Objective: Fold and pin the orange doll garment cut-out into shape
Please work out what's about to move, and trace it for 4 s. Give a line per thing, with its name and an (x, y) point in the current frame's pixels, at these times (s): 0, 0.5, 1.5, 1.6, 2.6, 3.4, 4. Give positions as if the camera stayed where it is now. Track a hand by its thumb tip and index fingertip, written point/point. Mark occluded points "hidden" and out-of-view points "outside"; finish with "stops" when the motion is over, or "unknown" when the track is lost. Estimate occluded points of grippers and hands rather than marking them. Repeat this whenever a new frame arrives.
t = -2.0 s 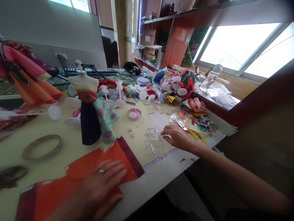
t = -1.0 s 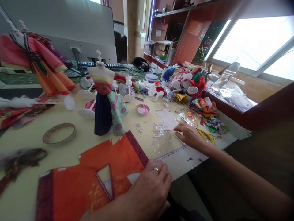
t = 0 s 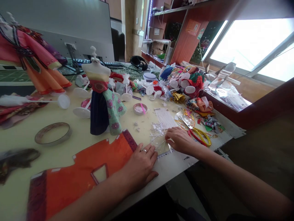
left hand: (159, 172)/(158, 154) (159, 171)/(159, 153) (178, 201)/(173, 178) (181, 205)/(177, 187) (164, 167)/(161, 153) (163, 169)/(159, 154) (163, 170)/(160, 155)
right hand: (167, 139)/(168, 141) (172, 134)/(169, 133) (167, 148)/(163, 150) (167, 149)/(163, 150) (168, 140)/(168, 143) stops

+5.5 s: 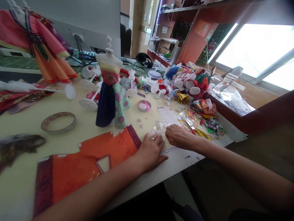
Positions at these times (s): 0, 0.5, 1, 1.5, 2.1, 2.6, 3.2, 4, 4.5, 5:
orange doll garment cut-out: (94, 156) (94, 156) (94, 156) (94, 156) (94, 156) (94, 156) (94, 156) (101, 153) (104, 154) (106, 154)
thin rhinestone trim strip: hidden hidden hidden hidden hidden (167, 136) (178, 139) (120, 171) (107, 176) (116, 162)
left hand: (168, 157)/(165, 144) (169, 158)/(165, 144) (170, 158)/(165, 144) (170, 157)/(166, 143) (169, 158)/(166, 143) (170, 158)/(166, 143) (160, 157)/(158, 151) (89, 174)/(100, 159) (79, 205)/(93, 189) (79, 201)/(94, 183)
right hand: (169, 135)/(169, 138) (167, 136)/(168, 139) (168, 136)/(168, 138) (168, 135)/(170, 138) (169, 136)/(171, 140) (172, 137)/(175, 141) (184, 138)/(185, 143) (131, 170)/(130, 177) (112, 174)/(115, 180) (119, 160)/(121, 165)

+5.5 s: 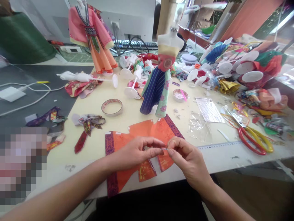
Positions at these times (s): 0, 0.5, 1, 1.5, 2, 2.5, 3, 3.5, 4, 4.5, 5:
thin rhinestone trim strip: (164, 149) (162, 152) (159, 159) (166, 156) (163, 148) (157, 142) stops
left hand: (163, 151)/(167, 147) (159, 153)/(157, 159) (160, 159)/(160, 165) (152, 140)/(155, 139) (147, 149)/(144, 152) (146, 148)/(144, 151) (146, 149)/(149, 149) (146, 150)/(146, 151) (146, 149)/(146, 151) (148, 155)/(148, 152) (148, 158)/(148, 152)
right hand: (168, 149)/(170, 154) (170, 152)/(166, 149) (162, 160)/(163, 167) (171, 157)/(171, 165) (167, 148)/(166, 154) (163, 144)/(160, 148) stops

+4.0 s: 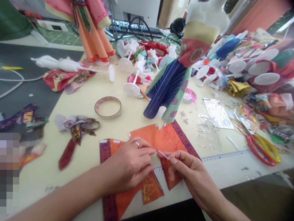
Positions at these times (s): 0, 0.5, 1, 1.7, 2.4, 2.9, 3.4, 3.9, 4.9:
left hand: (152, 166)/(153, 167) (155, 172)/(154, 167) (156, 177)/(155, 167) (155, 177)/(153, 168) (156, 174)/(155, 166) (149, 153)/(149, 153) (150, 157)/(151, 157) (151, 165)/(154, 162) (152, 164)/(155, 162)
right hand: (171, 157)/(169, 165) (172, 158)/(171, 166) (173, 158)/(172, 166) (172, 157)/(171, 165) (172, 157)/(170, 165) (173, 157)/(171, 164) (173, 158)/(169, 162) (176, 166)/(171, 166) (175, 169)/(170, 170)

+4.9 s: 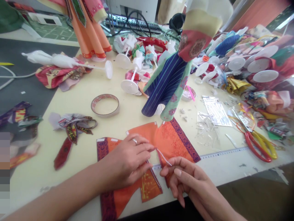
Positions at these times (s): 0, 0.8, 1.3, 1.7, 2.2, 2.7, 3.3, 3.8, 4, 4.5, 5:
thin rhinestone trim strip: (164, 158) (163, 158) (163, 159) (163, 160) (162, 159) (163, 161) (164, 163) (166, 167) stops
left hand: (150, 163)/(154, 160) (152, 168)/(154, 165) (153, 167)/(154, 164) (154, 170)/(153, 166) (153, 169)/(152, 165) (154, 172)/(155, 166) (154, 170)/(162, 162) (156, 168)/(165, 158) (156, 170)/(165, 160) (156, 170)/(164, 160) (156, 171)/(164, 162)
right hand: (174, 167)/(169, 168) (173, 169)/(168, 169) (173, 170)/(168, 169) (172, 170)/(167, 170) (172, 170)/(167, 171) (172, 171)/(167, 171) (173, 174)/(167, 174) (173, 175)/(168, 174) (174, 176)/(168, 174) (175, 177)/(168, 174) (176, 179)/(168, 175)

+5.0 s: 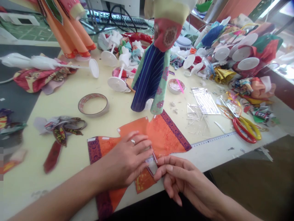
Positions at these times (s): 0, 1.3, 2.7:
left hand: (148, 163)/(155, 154) (148, 165)/(157, 154) (151, 176)/(157, 164)
right hand: (166, 167)/(159, 165) (172, 181)/(161, 176) (168, 180)/(158, 173)

